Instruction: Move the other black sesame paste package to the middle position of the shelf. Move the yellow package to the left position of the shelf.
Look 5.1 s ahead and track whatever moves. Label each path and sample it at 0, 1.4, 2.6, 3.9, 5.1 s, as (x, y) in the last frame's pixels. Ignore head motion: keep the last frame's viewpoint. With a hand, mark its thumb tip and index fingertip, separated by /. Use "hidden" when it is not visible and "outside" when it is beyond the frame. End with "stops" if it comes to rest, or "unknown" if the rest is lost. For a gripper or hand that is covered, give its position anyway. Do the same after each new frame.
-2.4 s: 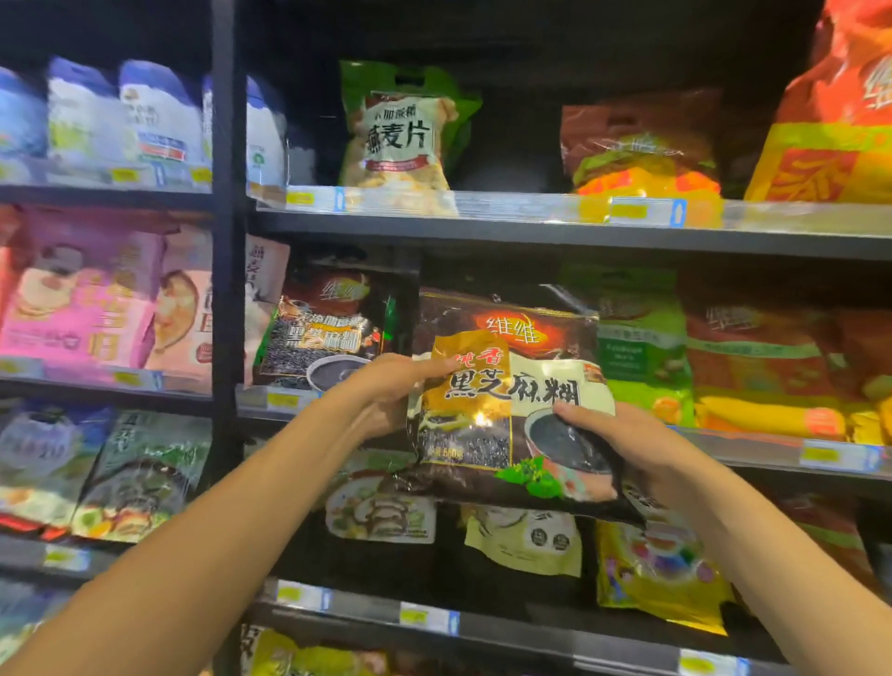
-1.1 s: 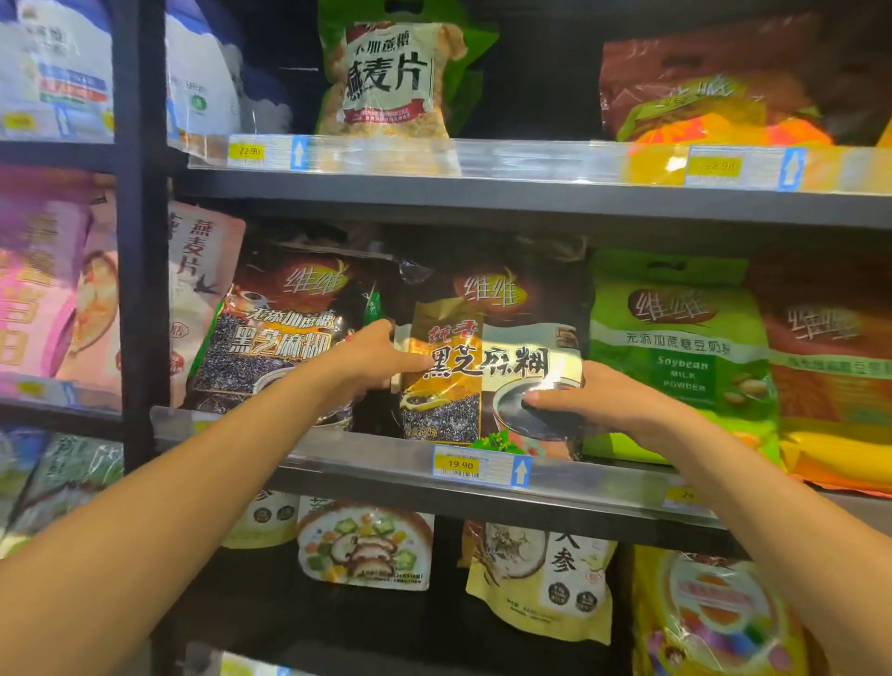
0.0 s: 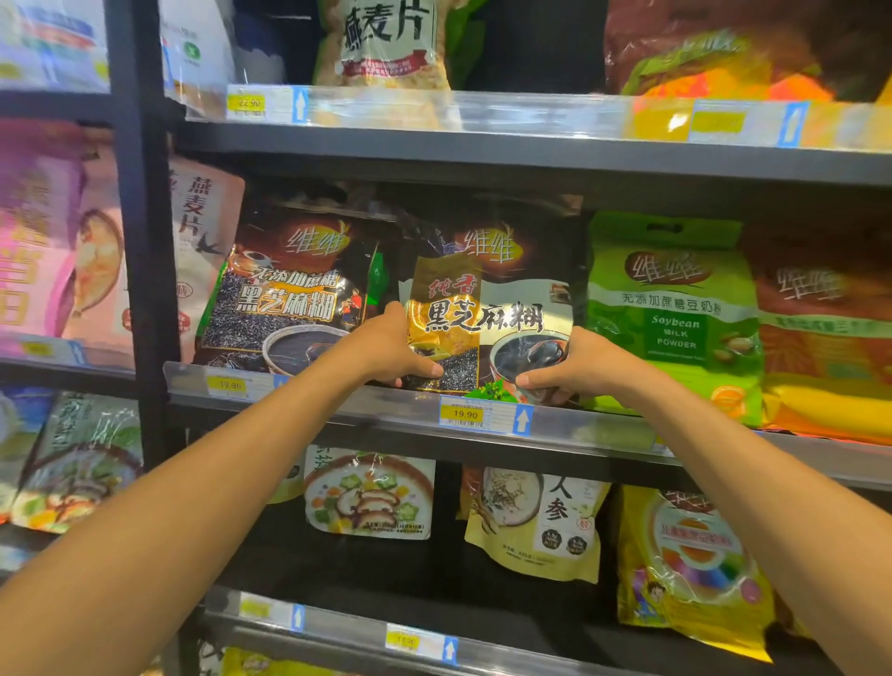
left hand: (441, 373)/(409, 329) (442, 425)/(438, 356) (546, 639)/(526, 562) (512, 496)/(500, 486) (514, 478)/(504, 474)
right hand: (515, 383)/(524, 369) (606, 435)/(616, 367) outside/(690, 598) (565, 550)/(596, 513) (569, 551)/(576, 540)

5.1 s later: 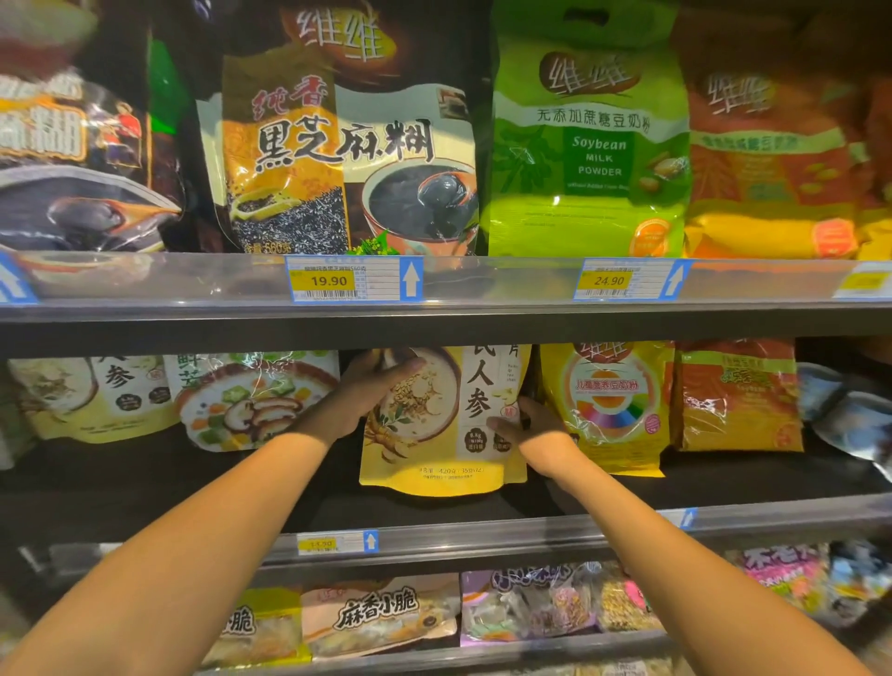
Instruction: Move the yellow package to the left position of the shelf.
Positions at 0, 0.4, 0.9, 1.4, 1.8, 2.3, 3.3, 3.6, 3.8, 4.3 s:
yellow ginseng oatmeal bag: (443, 411) (472, 426) (537, 488) (561, 667) outside outside outside outside outside outside
left hand: (424, 358)/(414, 356) (436, 368)/(425, 372) (493, 447)/(482, 444) (506, 637)/(474, 587) outside unknown
right hand: (488, 421)/(495, 409) (525, 436)/(527, 430) (606, 528)/(599, 511) outside outside outside outside outside outside outside

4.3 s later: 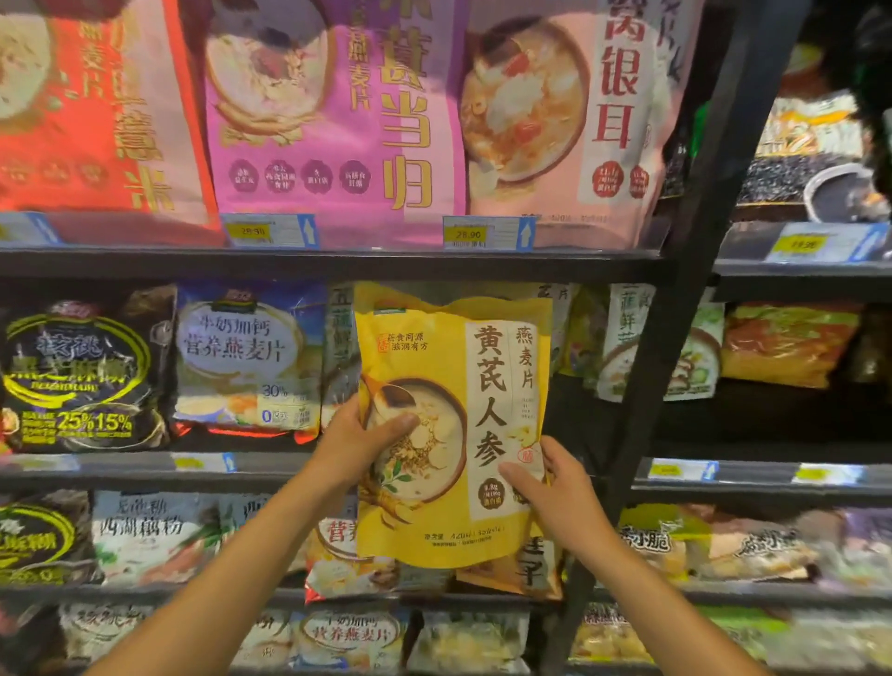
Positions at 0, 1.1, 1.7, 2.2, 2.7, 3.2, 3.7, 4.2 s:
yellow ginseng oatmeal bag: (450, 425) (519, 367) (518, 365) (525, 364) (531, 361) (528, 356) (525, 353) (525, 349)
left hand: (419, 414)/(411, 393) (484, 365)/(465, 350) (490, 356)/(468, 326) (504, 349)/(488, 330) (505, 344)/(489, 325) (495, 387)/(486, 392) (494, 378)/(475, 363) (500, 390)/(497, 396)
right hand: (507, 466)/(512, 445) (554, 390)/(574, 374) (524, 407)/(575, 391) (526, 399)/(581, 382) (526, 411)/(579, 396) (521, 410)/(578, 384) (524, 404)/(581, 385) (528, 403)/(566, 391)

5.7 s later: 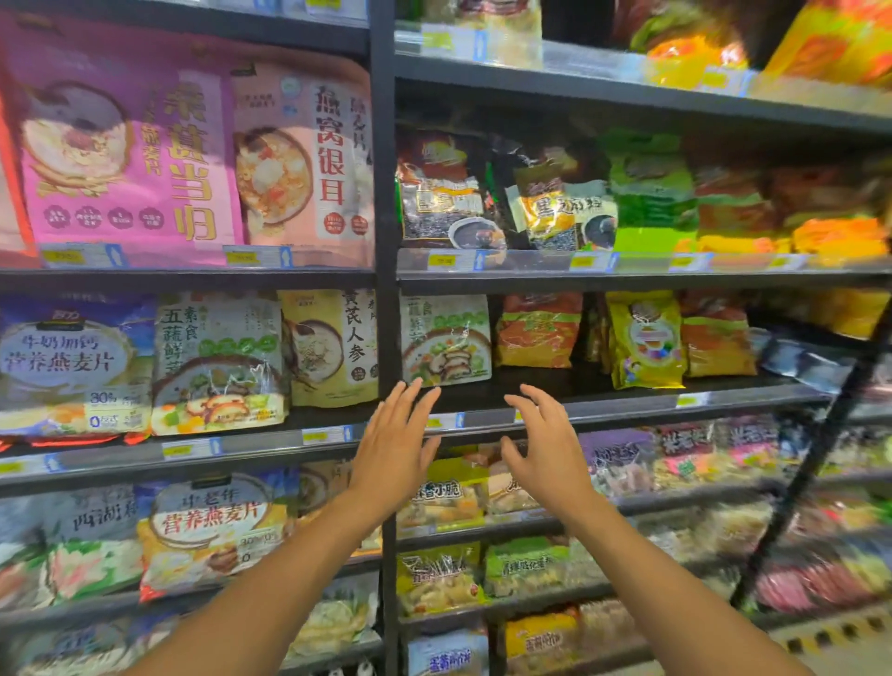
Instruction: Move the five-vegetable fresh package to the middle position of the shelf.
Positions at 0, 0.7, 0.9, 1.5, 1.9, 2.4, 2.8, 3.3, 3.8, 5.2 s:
green and white five-vegetable oatmeal bag: (446, 339) (446, 339) (446, 339) (443, 353) (444, 356) (454, 359) (453, 361) (463, 356) (493, 358) (516, 438)
left hand: (439, 433)/(432, 385) (462, 376)/(439, 348) (451, 370)/(435, 380) (435, 365)/(414, 360) (429, 358)/(405, 358) (441, 330)/(406, 337) (434, 336)/(419, 335) (433, 325)/(417, 337) (456, 330)/(437, 346) (469, 453)/(463, 440)
right hand: (505, 439)/(510, 399) (515, 384)/(522, 355) (503, 375)/(515, 355) (482, 370)/(494, 349) (478, 365)/(485, 356) (487, 371)/(487, 361) (485, 360)/(484, 353) (503, 339)/(499, 337) (537, 350)/(537, 361) (591, 500)/(588, 485)

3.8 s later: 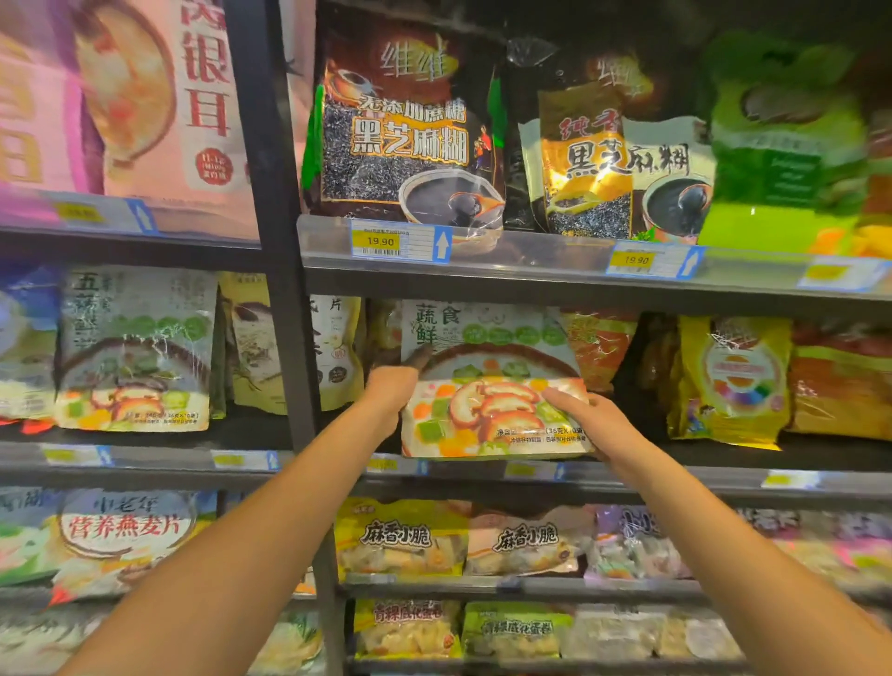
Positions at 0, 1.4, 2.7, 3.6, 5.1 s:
green and white five-vegetable oatmeal bag: (492, 379) (456, 629) outside (95, 360) (112, 361)
left hand: (431, 341)/(410, 356) (328, 619)/(339, 576) outside (19, 342)/(40, 343) (36, 369)/(56, 362)
right hand: (546, 387)/(552, 395) outside (10, 560)/(76, 533) (154, 395)/(181, 391) (153, 421)/(198, 402)

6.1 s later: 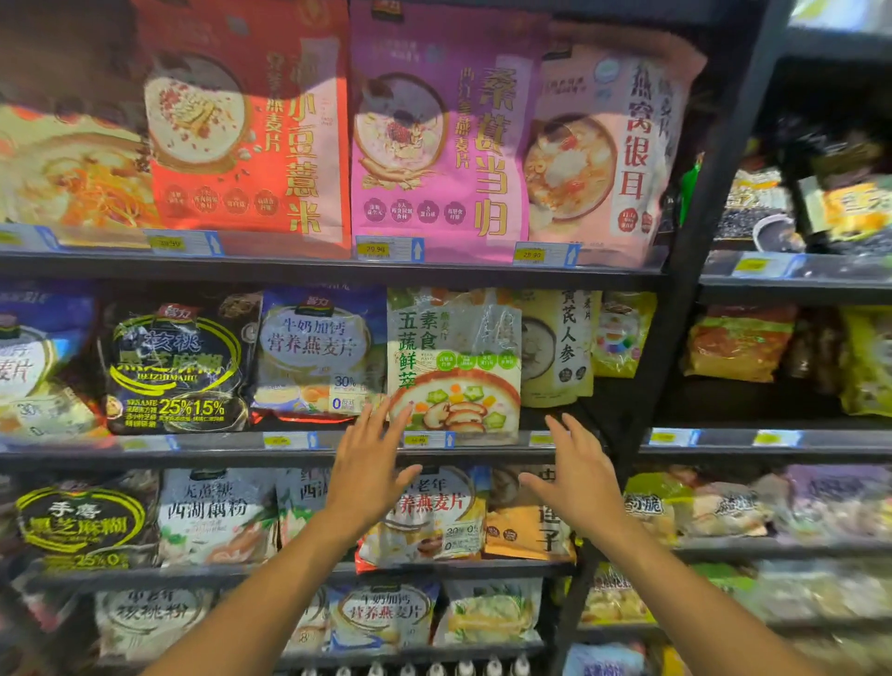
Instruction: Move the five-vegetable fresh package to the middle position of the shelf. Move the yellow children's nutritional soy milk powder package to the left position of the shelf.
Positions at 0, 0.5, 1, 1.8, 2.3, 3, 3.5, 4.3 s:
yellow children's soy milk powder bag: (868, 360) (868, 360) (868, 360) (868, 360) (868, 360) (889, 370) (872, 375) (873, 369)
left hand: (424, 465)/(409, 401) (552, 506)/(537, 435) (821, 548)/(804, 469) outside outside/(889, 361) outside/(859, 330) (880, 346)/(871, 339) (889, 335)/(887, 333)
right hand: (520, 471)/(555, 414) (657, 535)/(702, 473) outside outside outside outside outside outside

